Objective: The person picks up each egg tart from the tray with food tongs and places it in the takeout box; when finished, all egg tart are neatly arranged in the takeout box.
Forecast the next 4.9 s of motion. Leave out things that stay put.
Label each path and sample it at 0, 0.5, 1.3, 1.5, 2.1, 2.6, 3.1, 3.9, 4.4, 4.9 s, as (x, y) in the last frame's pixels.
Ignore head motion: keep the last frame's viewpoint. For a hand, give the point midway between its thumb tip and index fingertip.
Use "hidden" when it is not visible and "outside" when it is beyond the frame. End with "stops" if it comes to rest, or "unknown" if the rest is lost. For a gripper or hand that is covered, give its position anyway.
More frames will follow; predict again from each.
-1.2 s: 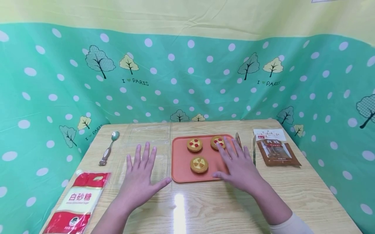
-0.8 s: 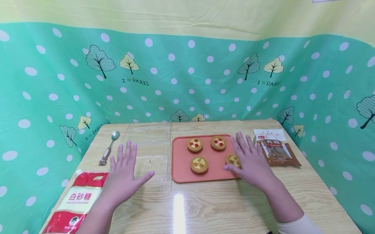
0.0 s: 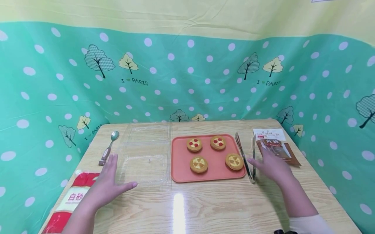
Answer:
metal food tongs: (248, 157) (248, 157) (251, 156) (253, 153) (258, 137) (257, 141) (256, 152) (256, 162) (253, 165) (252, 163)
right hand: (253, 152) (251, 163) (255, 164) (258, 162) (267, 147) (265, 149) (264, 157) (264, 167) (261, 171) (260, 173)

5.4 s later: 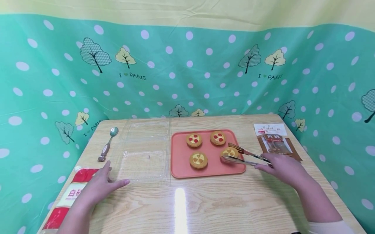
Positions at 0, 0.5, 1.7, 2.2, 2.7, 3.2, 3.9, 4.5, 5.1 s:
metal food tongs: (248, 157) (239, 151) (193, 140) (176, 143) (164, 148) (152, 151) (147, 155) (144, 155) (141, 157)
egg tart with yellow topping: (230, 155) (220, 149) (176, 141) (160, 145) (148, 150) (137, 154) (133, 157) (129, 156) (128, 157)
right hand: (257, 165) (248, 159) (202, 146) (187, 151) (172, 154) (160, 156) (152, 157) (148, 158) (147, 160)

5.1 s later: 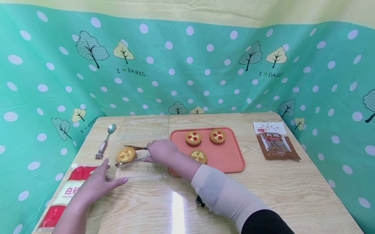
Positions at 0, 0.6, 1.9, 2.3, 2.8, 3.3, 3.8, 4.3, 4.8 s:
metal food tongs: (140, 155) (149, 149) (198, 146) (207, 153) (214, 159) (216, 163) (215, 163) (215, 162) (213, 160)
right hand: (145, 158) (155, 153) (205, 151) (216, 159) (224, 166) (226, 170) (225, 170) stops

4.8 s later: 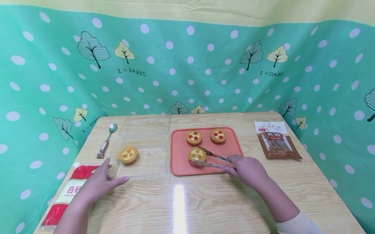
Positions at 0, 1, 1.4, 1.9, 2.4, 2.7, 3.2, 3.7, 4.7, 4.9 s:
metal food tongs: (214, 160) (203, 149) (190, 147) (174, 151) (161, 161) (157, 163) (153, 164) stops
egg tart with yellow topping: (197, 156) (184, 145) (172, 145) (156, 150) (145, 162) (141, 164) (138, 167) stops
right hand: (224, 168) (213, 157) (201, 154) (184, 156) (171, 164) (167, 167) (164, 170) (161, 169) (165, 168) (164, 168)

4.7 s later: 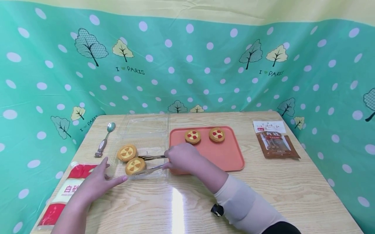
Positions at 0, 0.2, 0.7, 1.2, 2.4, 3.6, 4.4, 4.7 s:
metal food tongs: (152, 163) (151, 163) (155, 161) (163, 151) (207, 132) (209, 141) stops
right hand: (164, 167) (163, 168) (164, 164) (173, 155) (214, 135) (215, 146) stops

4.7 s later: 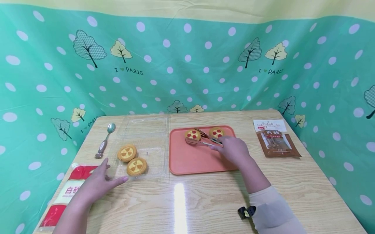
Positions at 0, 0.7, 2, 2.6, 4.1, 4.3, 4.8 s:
metal food tongs: (207, 140) (203, 134) (172, 136) (163, 145) (164, 149) (166, 146) (177, 140)
egg tart with red topping: (193, 136) (187, 130) (156, 132) (147, 143) (146, 152) stops
right hand: (213, 148) (209, 143) (179, 141) (171, 151) (172, 154) (174, 150) (185, 145)

